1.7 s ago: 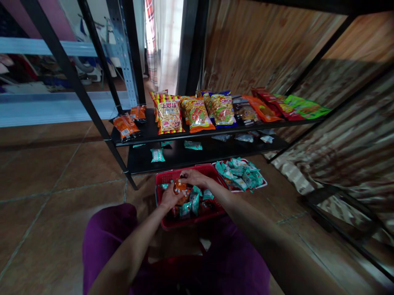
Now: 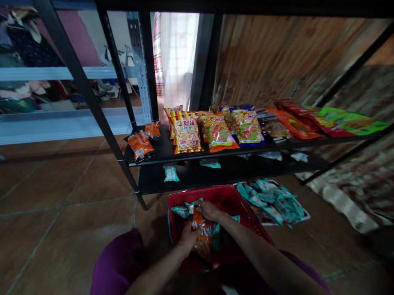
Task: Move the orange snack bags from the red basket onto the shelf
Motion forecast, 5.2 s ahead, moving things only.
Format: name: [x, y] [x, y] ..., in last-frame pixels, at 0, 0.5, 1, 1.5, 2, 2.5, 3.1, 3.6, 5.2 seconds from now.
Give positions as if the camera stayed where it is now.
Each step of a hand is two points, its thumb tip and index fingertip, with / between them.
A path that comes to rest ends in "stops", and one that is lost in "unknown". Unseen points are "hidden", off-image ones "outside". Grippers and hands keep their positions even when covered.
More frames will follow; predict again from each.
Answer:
orange snack bag with white lettering: [203, 232] [194, 207] [185, 180] [178, 169] [162, 157] [141, 149] [140, 151] stops
left hand: [204, 226]/[202, 222] [194, 200]/[192, 196] [184, 187]/[183, 174] [175, 178]/[175, 170] [159, 166]/[160, 160] [139, 154]/[139, 152] [138, 152]/[138, 150] [136, 155]/[137, 153] [132, 158]/[135, 156]
right hand: [198, 208]/[197, 210] [188, 180]/[185, 179] [175, 154]/[171, 153] [177, 148]/[178, 152] [168, 127]/[166, 134] [150, 133]/[147, 136] [148, 149]/[145, 141] [147, 157]/[146, 153] [143, 146]/[143, 140]

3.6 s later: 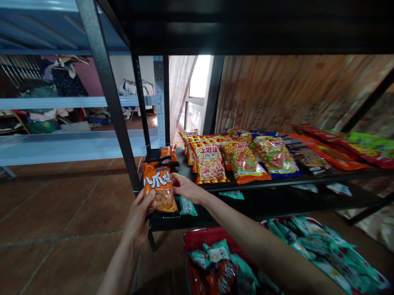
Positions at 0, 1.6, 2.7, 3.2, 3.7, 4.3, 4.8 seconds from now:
orange snack bag with white lettering: [160, 188] [161, 187] [163, 180] [157, 178] stops
orange snack bag with black ends: [168, 154] hidden hidden [176, 161] [176, 162] [177, 170] hidden
left hand: [158, 189]/[156, 184] [155, 195]/[156, 190] [158, 184]/[159, 181] [149, 184]/[151, 182] [149, 182]/[151, 182] [154, 184]/[149, 177] [155, 184]/[151, 176]
right hand: [166, 190]/[165, 183] [161, 175]/[160, 168] [166, 165]/[168, 172] [173, 150]/[172, 154] [169, 155]/[169, 151] [173, 164]/[170, 160] [176, 161]/[172, 155]

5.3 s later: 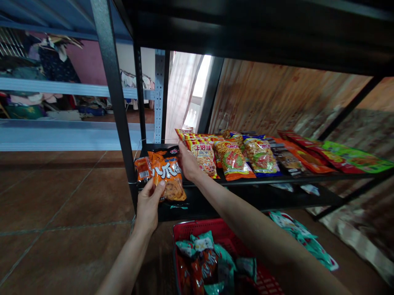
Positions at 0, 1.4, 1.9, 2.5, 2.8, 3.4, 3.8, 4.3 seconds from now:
orange snack bag with white lettering: [168, 176] [202, 199] [207, 188] [203, 182] [205, 178] [211, 171] [214, 177] [220, 186]
left hand: [165, 182]/[164, 176] [196, 184]/[192, 180] [197, 176]/[193, 171] [198, 167]/[193, 164] [201, 171]/[195, 164] [203, 194]/[200, 185] [214, 205]/[208, 190] [219, 218]/[212, 203]
right hand: [178, 142]/[167, 150] [199, 160]/[201, 167] [203, 153]/[206, 160] [201, 144]/[203, 152] [205, 145]/[206, 149] [214, 142]/[220, 148] [215, 148]/[221, 152] unknown

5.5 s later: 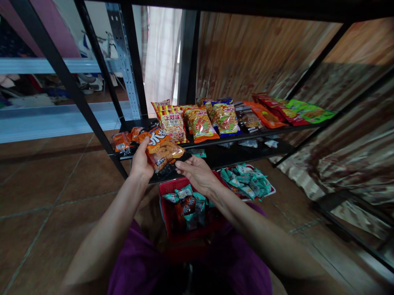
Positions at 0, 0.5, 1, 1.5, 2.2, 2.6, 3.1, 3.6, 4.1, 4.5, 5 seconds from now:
orange snack bag with white lettering: [163, 149] [166, 155] [170, 157] [172, 156] [181, 156] [180, 160] [186, 159] [192, 155] [189, 159] [188, 159] [186, 163]
left hand: [151, 134]/[158, 134] [153, 137]/[160, 136] [155, 138]/[155, 137] [157, 139]/[156, 136] [164, 141]/[158, 135] [161, 137]/[160, 140] [166, 137]/[164, 138] [170, 135]/[170, 142] [167, 140]/[166, 143] [164, 139]/[165, 139] [165, 140]/[163, 142]
right hand: [176, 163]/[186, 166] [178, 166]/[185, 168] [182, 172]/[188, 171] [192, 171]/[192, 170] [200, 169]/[202, 178] [199, 173]/[199, 181] [205, 174]/[201, 180] [214, 183]/[202, 171] [207, 185]/[193, 179] [209, 186]/[205, 180] [204, 178]/[205, 178]

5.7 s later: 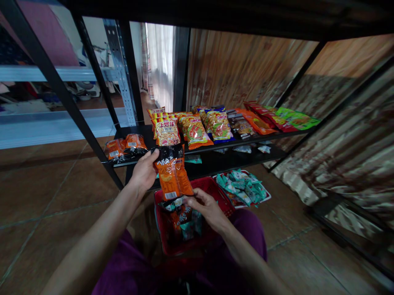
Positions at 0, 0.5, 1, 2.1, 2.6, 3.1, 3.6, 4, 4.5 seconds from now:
orange snack bag with white lettering: [174, 174] [175, 180] [180, 169] [177, 168] [176, 166] [173, 163] [173, 163] [176, 163] [178, 167]
left hand: [162, 150]/[161, 150] [172, 154]/[173, 152] [173, 172]/[174, 164] [168, 176]/[170, 172] [169, 179]/[170, 171] [170, 175]/[168, 166] [171, 172]/[169, 166] [169, 171]/[168, 166] [168, 169]/[168, 161]
right hand: [190, 198]/[188, 194] [190, 155]/[191, 161] [196, 145]/[196, 151] [185, 139]/[189, 145] [182, 139]/[185, 144] [184, 144]/[181, 152] [182, 173]/[181, 174] [188, 175]/[185, 171] [191, 179]/[188, 175]

